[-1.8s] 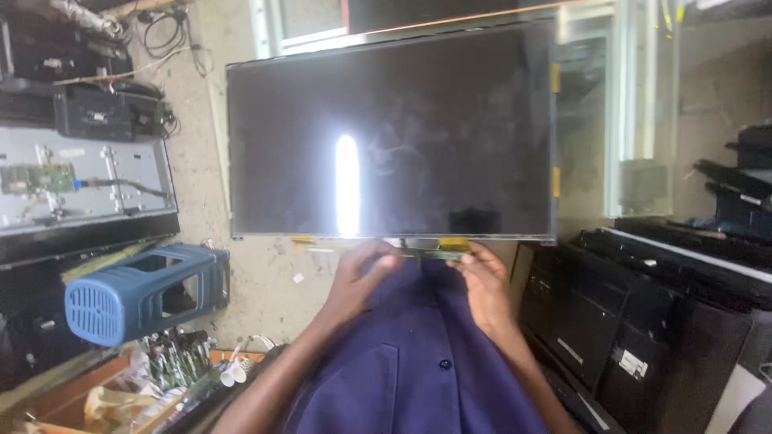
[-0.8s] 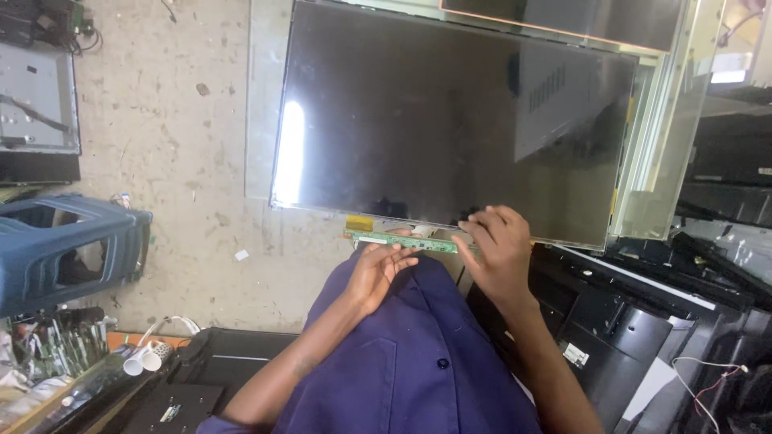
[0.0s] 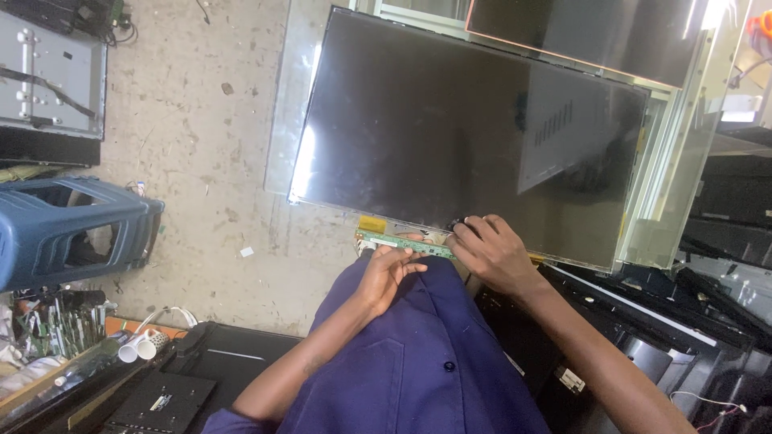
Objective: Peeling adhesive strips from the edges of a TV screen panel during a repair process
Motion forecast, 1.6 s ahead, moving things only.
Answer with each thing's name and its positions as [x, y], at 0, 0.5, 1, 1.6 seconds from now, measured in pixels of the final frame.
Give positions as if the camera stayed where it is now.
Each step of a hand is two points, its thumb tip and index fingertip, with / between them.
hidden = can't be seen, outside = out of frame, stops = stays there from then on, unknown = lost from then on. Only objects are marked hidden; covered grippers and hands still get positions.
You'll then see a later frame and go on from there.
black LCD screen panel with green circuit strip: [473, 142] [477, 142] [481, 143] [487, 130]
left hand: [409, 253]/[417, 242] [417, 247]/[421, 229] [422, 244]/[430, 230] [429, 237]/[431, 227]
right hand: [456, 238]/[454, 239] [465, 240]/[458, 239] [453, 303]/[445, 301] [527, 266]/[517, 258]

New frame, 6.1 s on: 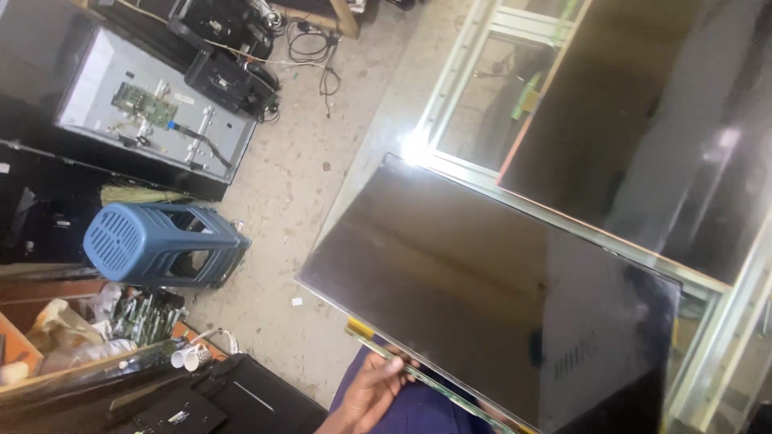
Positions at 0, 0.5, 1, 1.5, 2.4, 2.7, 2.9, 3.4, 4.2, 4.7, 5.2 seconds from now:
black LCD screen panel with green circuit strip: [497, 307] [444, 272] [476, 286] [464, 277] [471, 268] [441, 266] [436, 264] [436, 258] [403, 249] [378, 241] [370, 238]
left hand: [402, 362]/[406, 355] [365, 362]/[392, 349] [357, 356]/[384, 344] [360, 357]/[390, 339] [344, 351]/[361, 327] [314, 298]/[317, 289] [310, 285]/[309, 288] [306, 282]/[309, 286] stops

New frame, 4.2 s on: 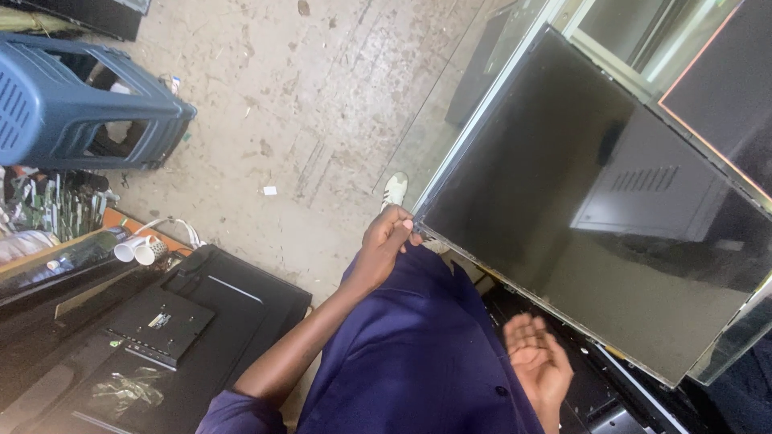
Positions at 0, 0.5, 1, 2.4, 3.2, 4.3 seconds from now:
black LCD screen panel with green circuit strip: [603, 203] [571, 189] [560, 184] [630, 191] [632, 177] [631, 177]
left hand: [410, 222]/[414, 230] [410, 223]/[416, 226] [412, 221]/[414, 225] [415, 217]/[414, 234] [424, 209]/[419, 229] [424, 207]/[420, 229]
right hand: [548, 337]/[538, 327] [435, 236]/[446, 215] [430, 230]/[432, 220] [437, 227]/[435, 217] [453, 204]/[453, 204] [457, 201]/[455, 204]

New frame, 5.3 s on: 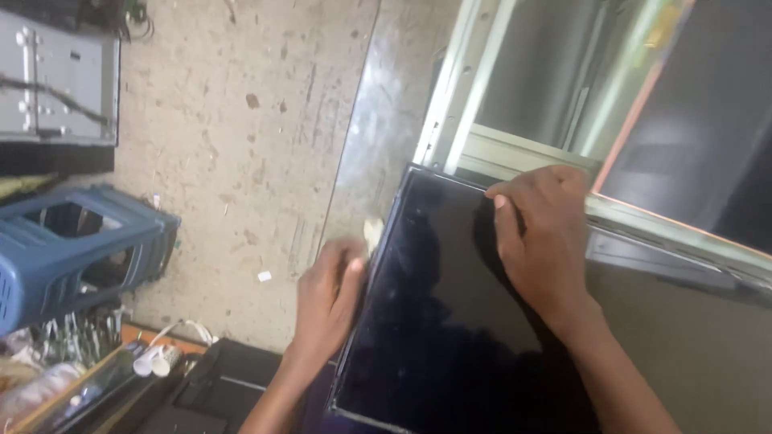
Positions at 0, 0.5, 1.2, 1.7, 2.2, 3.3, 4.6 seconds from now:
black LCD screen panel with green circuit strip: [591, 362] [548, 266] [549, 248] [541, 237] [536, 236] [535, 263] [581, 318]
left hand: [356, 260]/[364, 253] [385, 196]/[390, 213] [387, 201]/[391, 215] [387, 200]/[391, 212] [385, 200]/[389, 212] [382, 198]/[389, 206] [395, 206]/[393, 214]
right hand: [505, 196]/[489, 200] [491, 183]/[482, 189] [472, 184]/[472, 184] [420, 152]/[422, 162] [417, 150]/[422, 165] [375, 298]/[403, 228] [386, 287]/[402, 226]

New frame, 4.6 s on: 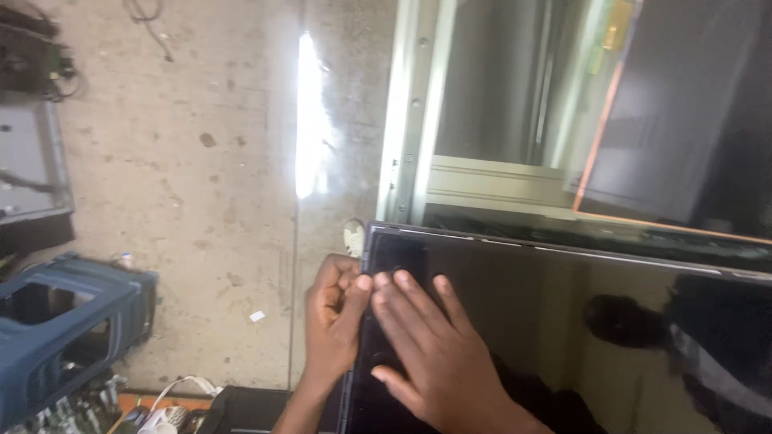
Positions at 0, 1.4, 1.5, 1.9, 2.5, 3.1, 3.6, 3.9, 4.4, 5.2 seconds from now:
black LCD screen panel with green circuit strip: [597, 386] [567, 354] [577, 372] [548, 381] [524, 345] [712, 415] outside outside outside outside
left hand: [364, 276]/[363, 284] [370, 275]/[368, 283] [368, 275]/[369, 280] [347, 266]/[347, 269] [364, 286]/[377, 270] outside outside outside outside outside
right hand: [371, 369]/[376, 296] [403, 309]/[406, 254] [421, 319]/[422, 270] [620, 394]/[633, 353] outside outside outside outside outside outside

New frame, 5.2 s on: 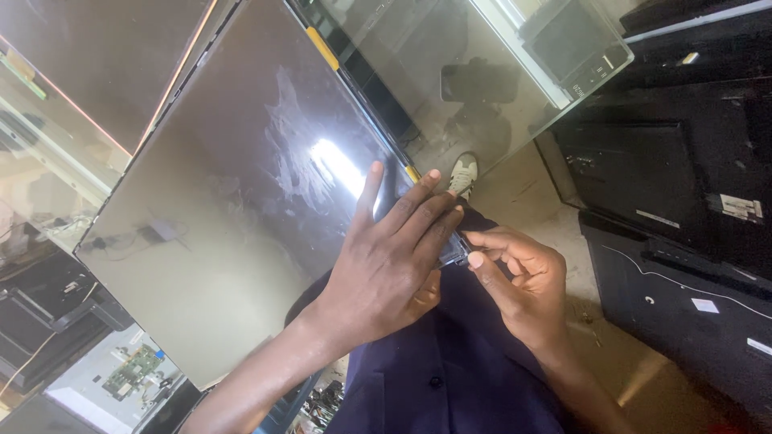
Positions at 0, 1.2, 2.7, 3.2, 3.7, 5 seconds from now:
black LCD screen panel with green circuit strip: [256, 193] [248, 194] [272, 173] [278, 180] [277, 181] [216, 215]
left hand: [431, 261]/[458, 210] [428, 266]/[455, 215] [429, 226]/[445, 217] [425, 213]/[443, 221] [416, 216]/[442, 221] [300, 226]/[309, 193]
right hand: [471, 255]/[469, 236] [470, 256]/[467, 237] [472, 245]/[459, 235] [472, 247]/[462, 233] [473, 245]/[462, 231] [467, 213]/[456, 203]

